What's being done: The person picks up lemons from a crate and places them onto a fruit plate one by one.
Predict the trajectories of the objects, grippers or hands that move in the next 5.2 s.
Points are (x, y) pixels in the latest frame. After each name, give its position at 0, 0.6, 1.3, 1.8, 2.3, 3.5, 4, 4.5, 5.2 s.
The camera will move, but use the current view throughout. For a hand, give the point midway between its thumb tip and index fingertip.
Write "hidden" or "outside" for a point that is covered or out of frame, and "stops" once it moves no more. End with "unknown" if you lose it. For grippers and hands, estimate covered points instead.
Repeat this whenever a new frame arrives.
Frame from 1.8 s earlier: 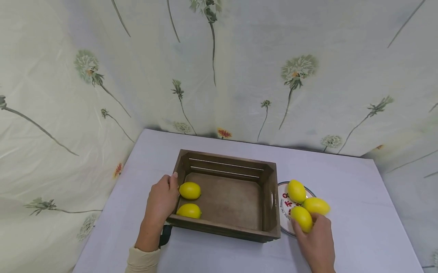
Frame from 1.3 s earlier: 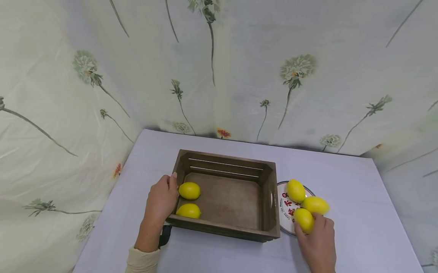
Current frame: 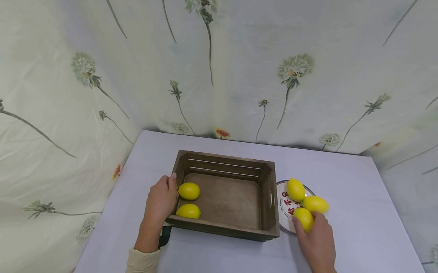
yellow lemon: (189, 191) (189, 191) (189, 191) (189, 191) (189, 191) (187, 189) (186, 191) (190, 187) (192, 180)
right hand: (309, 213) (309, 213) (310, 213) (320, 210) (312, 187) (198, 183) (198, 190) (199, 185) (203, 179)

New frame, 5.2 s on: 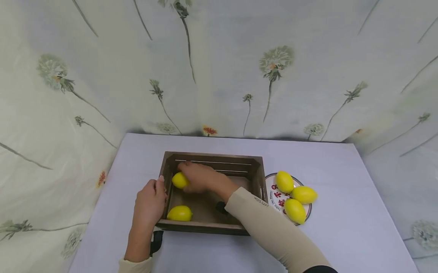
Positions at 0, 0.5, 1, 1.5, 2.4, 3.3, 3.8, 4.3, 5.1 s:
yellow lemon: (181, 180) (179, 180) (189, 182) (218, 191) (267, 187) (280, 191) (275, 194) (273, 196) (271, 191)
right hand: (192, 179) (191, 180) (200, 180) (228, 189) (274, 187) (285, 191) (280, 193) (278, 196) (276, 191)

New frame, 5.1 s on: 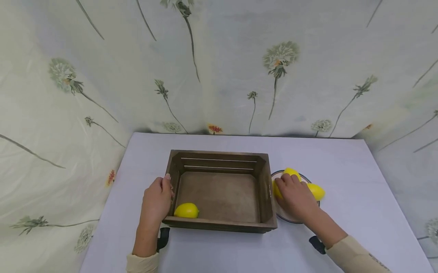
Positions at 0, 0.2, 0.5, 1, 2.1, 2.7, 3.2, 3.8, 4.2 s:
right hand: (283, 189) (282, 187) (280, 185) (279, 183) (287, 168) (278, 175) (247, 193) (211, 203) (199, 207)

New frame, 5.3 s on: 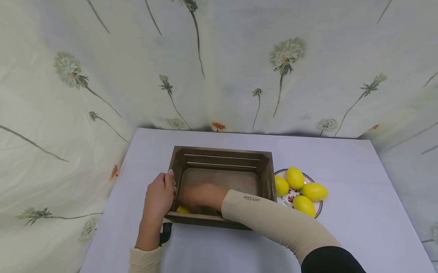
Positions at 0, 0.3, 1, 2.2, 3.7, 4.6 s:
yellow lemon: (183, 209) (185, 209) (209, 195) (312, 185) (288, 205) (287, 205)
right hand: (201, 204) (201, 204) (220, 195) (310, 186) (289, 209) (293, 206)

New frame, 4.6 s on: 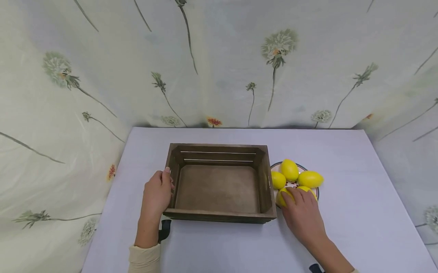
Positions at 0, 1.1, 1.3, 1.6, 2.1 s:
right hand: (289, 198) (293, 194) (300, 189) (309, 185) unknown

